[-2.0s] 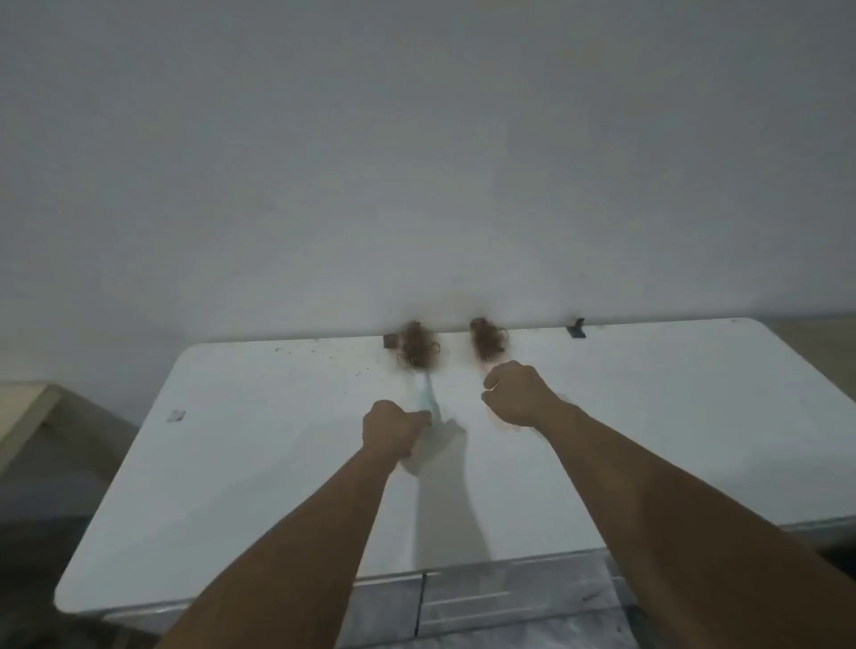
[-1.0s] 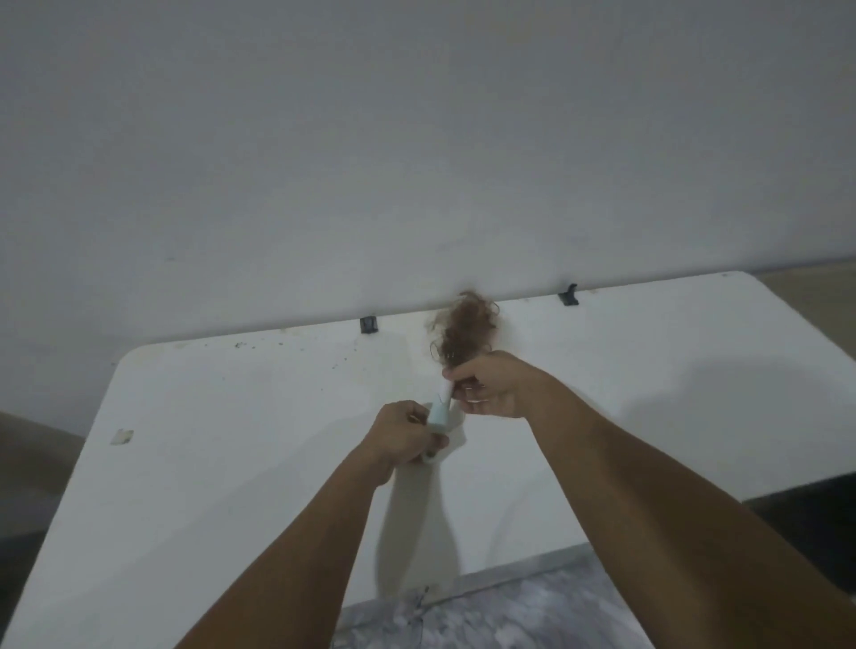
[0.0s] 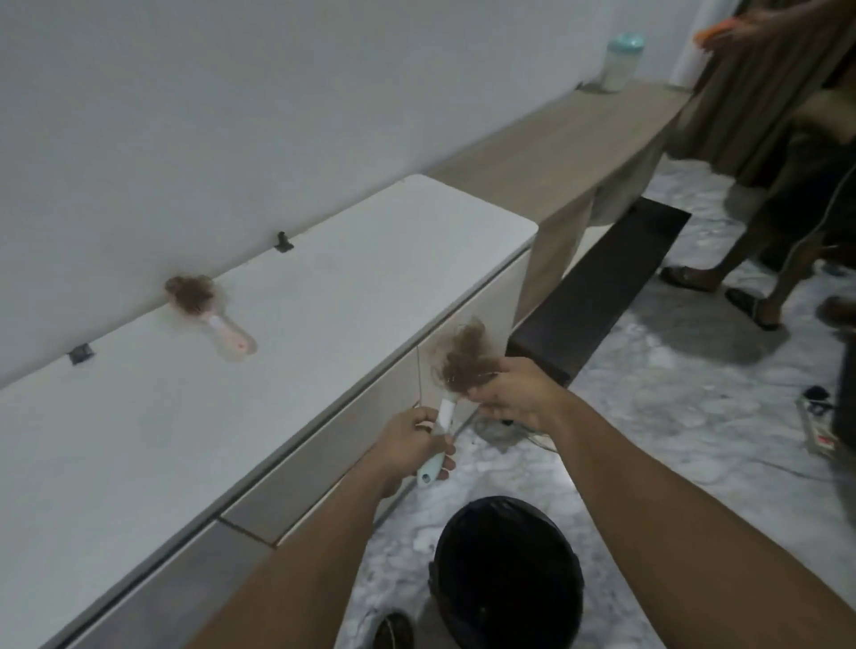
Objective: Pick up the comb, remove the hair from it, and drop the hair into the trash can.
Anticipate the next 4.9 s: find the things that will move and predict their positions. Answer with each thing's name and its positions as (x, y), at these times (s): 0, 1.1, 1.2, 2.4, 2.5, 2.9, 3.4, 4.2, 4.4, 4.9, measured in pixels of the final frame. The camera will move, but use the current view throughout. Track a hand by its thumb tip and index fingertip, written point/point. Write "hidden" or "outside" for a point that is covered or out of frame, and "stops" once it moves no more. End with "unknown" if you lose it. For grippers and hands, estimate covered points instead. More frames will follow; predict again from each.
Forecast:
light blue hairbrush: (447, 408) (491, 550) (491, 558) (493, 552) (487, 545) (485, 531) (489, 535) (492, 534) (489, 531) (475, 519)
clump of brown hair: (464, 359) (509, 546) (508, 556) (513, 568) (515, 568) (504, 553) (505, 556) (508, 549) (507, 550) (501, 549)
left hand: (448, 441)/(445, 434) (504, 563)/(498, 560) (507, 567)/(499, 567) (506, 562)/(480, 567) (502, 556)/(476, 562) (498, 537)/(480, 547) (501, 535)/(485, 551) (510, 538)/(487, 548) (506, 534)/(483, 544) (494, 519)/(465, 530)
right hand: (468, 399)/(462, 377) (518, 549)/(516, 547) (518, 562)/(515, 559) (527, 574)/(520, 553) (543, 572)/(531, 557) (518, 571)/(525, 551) (521, 561)/(520, 556) (506, 557)/(531, 544) (517, 553)/(525, 551) (524, 565)/(531, 574)

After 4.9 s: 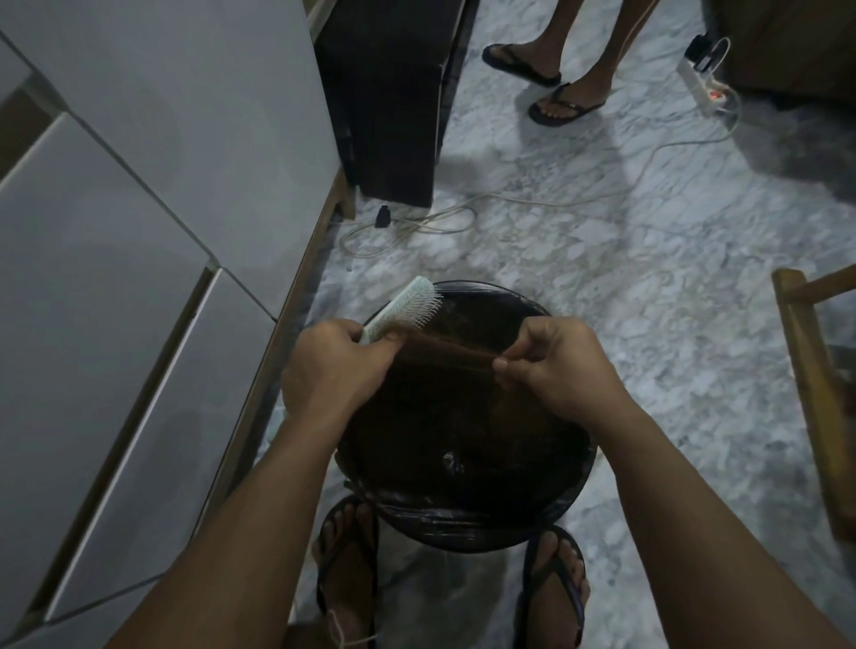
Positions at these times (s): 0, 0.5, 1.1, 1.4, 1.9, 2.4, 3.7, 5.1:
light blue hairbrush: (370, 335) (413, 349) (397, 343) (417, 351) (381, 344) (416, 348) (338, 309) (396, 342)
clump of brown hair: (444, 352) (455, 348) (447, 357) (455, 349) (473, 344) (461, 357) (439, 374) (459, 378)
left hand: (408, 317)/(357, 365) (445, 345)/(413, 375) (428, 332)/(398, 364) (450, 354)/(425, 371) (408, 334)/(379, 349) (450, 339)/(426, 353) (364, 288)/(352, 302) (404, 319)/(408, 332)
right hand: (494, 364)/(514, 369) (463, 362)/(477, 338) (476, 363)/(486, 376) (465, 355)/(470, 332) (528, 320)/(524, 325) (461, 373)/(483, 345) (466, 385)/(473, 419) (478, 386)/(476, 408)

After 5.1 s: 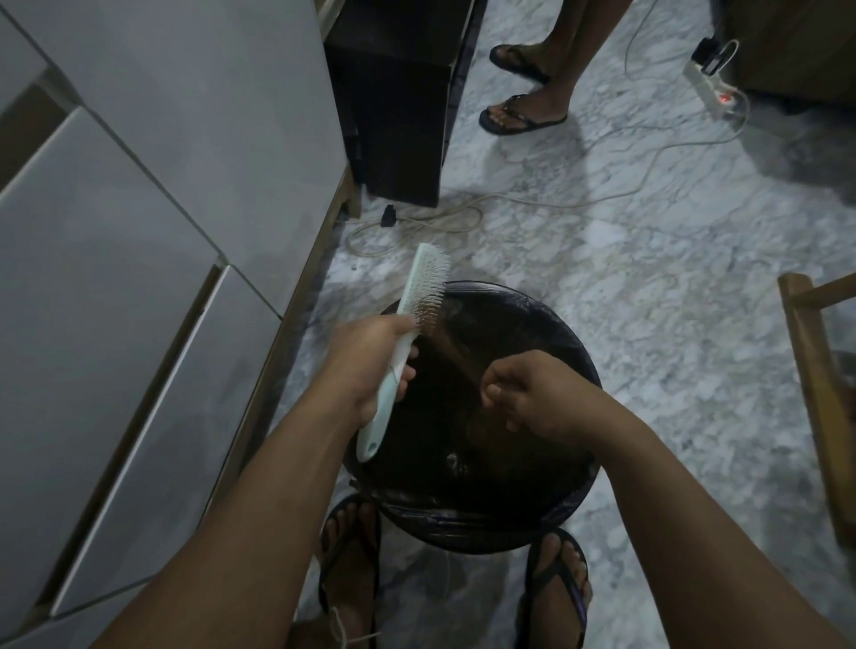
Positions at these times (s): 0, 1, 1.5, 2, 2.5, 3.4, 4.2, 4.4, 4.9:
light blue hairbrush: (404, 341) (435, 327) (406, 337) (404, 333) (443, 338) (419, 335) (453, 355) (457, 363) (433, 387)
clump of brown hair: (471, 377) (474, 352) (470, 355) (472, 386) (483, 420) (483, 420) hidden hidden hidden
left hand: (413, 318)/(416, 331) (465, 309)/(463, 330) (416, 289)/(420, 324) (425, 289)/(426, 326) (443, 316)/(456, 324) (414, 303)/(427, 319) (459, 344)/(469, 349) (464, 353)/(469, 359) (439, 370)/(439, 381)
right hand: (487, 386)/(485, 408) (463, 361)/(467, 304) (474, 347)/(465, 364) (489, 390)/(480, 405) (472, 346)/(492, 296) (500, 401)/(497, 405) (532, 294)/(518, 332) (542, 315)/(528, 334) (513, 338)/(509, 320)

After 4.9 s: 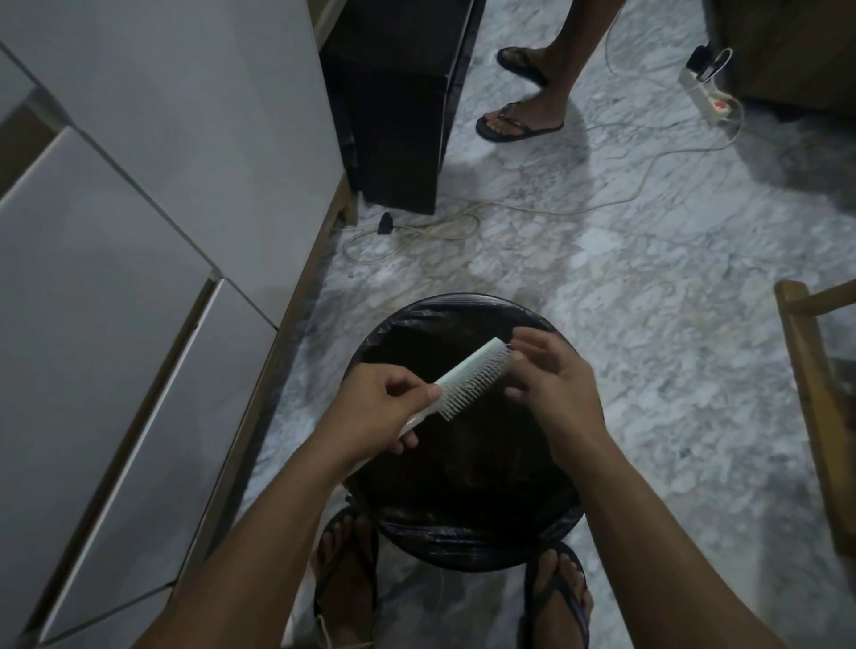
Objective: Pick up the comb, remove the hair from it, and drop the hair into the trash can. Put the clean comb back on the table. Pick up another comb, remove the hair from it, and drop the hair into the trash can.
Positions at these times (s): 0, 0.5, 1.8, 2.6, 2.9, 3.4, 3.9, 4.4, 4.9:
light blue hairbrush: (431, 403) (387, 345) hidden hidden hidden hidden hidden hidden hidden
left hand: (436, 386)/(437, 397) (399, 378)/(384, 317) unknown
right hand: (511, 353)/(507, 334) (485, 217)/(486, 220) unknown

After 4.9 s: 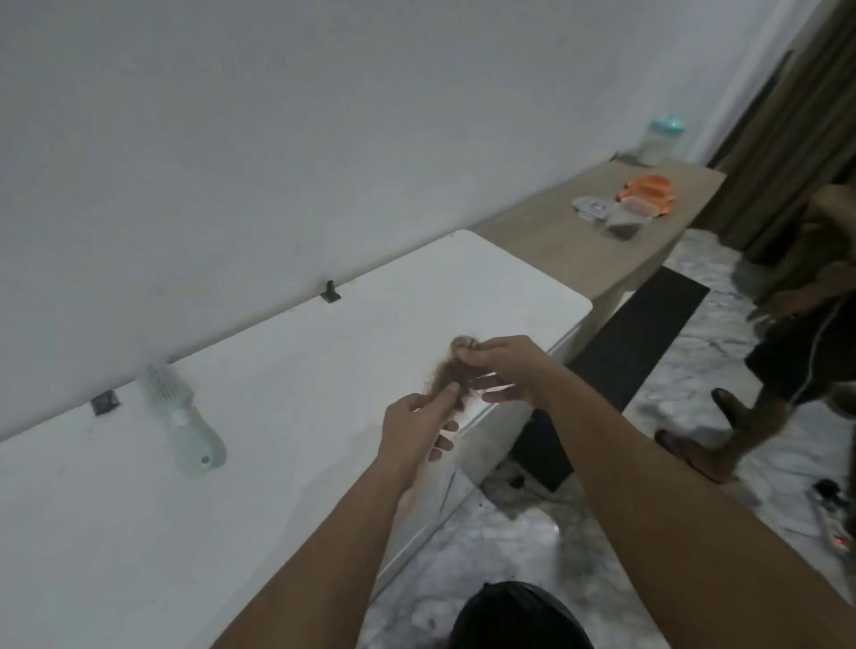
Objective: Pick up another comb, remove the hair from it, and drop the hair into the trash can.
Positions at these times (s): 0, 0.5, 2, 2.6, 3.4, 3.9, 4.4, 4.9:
pink hairbrush: (440, 405) (562, 490) outside (525, 620) (523, 607) (542, 627) (524, 600) (542, 621)
clump of brown hair: (453, 375) (579, 479) outside (541, 643) (539, 641) (561, 646) (539, 622) (559, 631)
left hand: (455, 383)/(454, 411) (589, 487)/(565, 514) outside (544, 640)/(518, 635) (550, 625)/(518, 620) (564, 643)/(538, 640) (553, 613)/(518, 610) (566, 639)/(537, 634)
right hand: (456, 354)/(463, 360) (600, 461)/(598, 458) outside outside outside outside outside outside/(595, 625)

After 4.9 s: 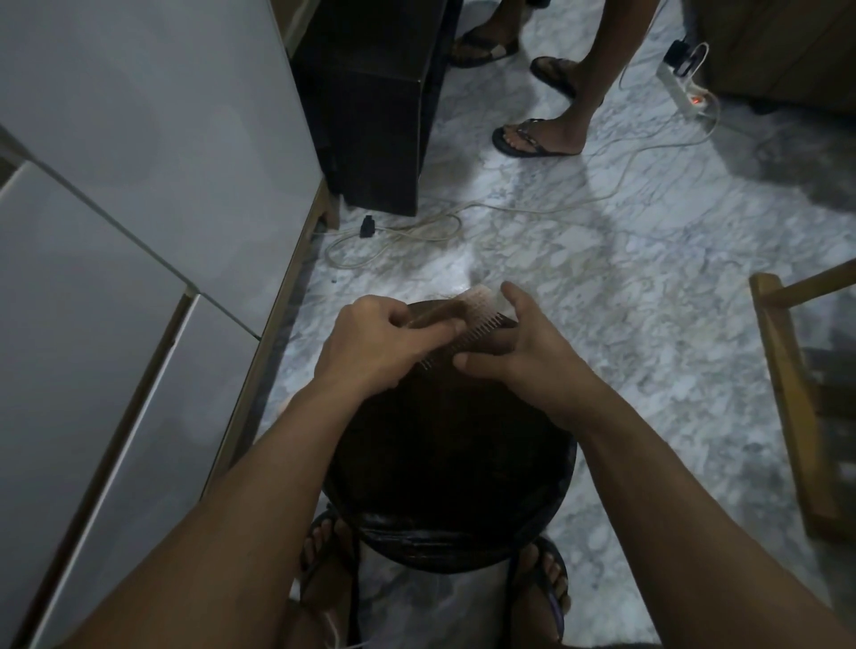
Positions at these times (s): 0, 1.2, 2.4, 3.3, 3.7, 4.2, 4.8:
pink hairbrush: (420, 327) (420, 318) (408, 311) (387, 301) (378, 298) (422, 310) (393, 305)
clump of brown hair: (455, 324) (456, 310) (441, 314) (420, 299) (408, 298) (451, 300) (431, 309)
left hand: (463, 321)/(418, 349) (452, 307)/(441, 333) (441, 294)/(413, 337) (432, 281)/(409, 322) (415, 269)/(392, 320) (463, 295)/(441, 333) (427, 285)/(394, 334)
right hand: (454, 362)/(502, 278) (456, 350)/(447, 357) (452, 368)/(458, 385) (460, 373)/(472, 405) (477, 407)/(496, 433) (458, 351)/(470, 307) (454, 357)/(448, 378)

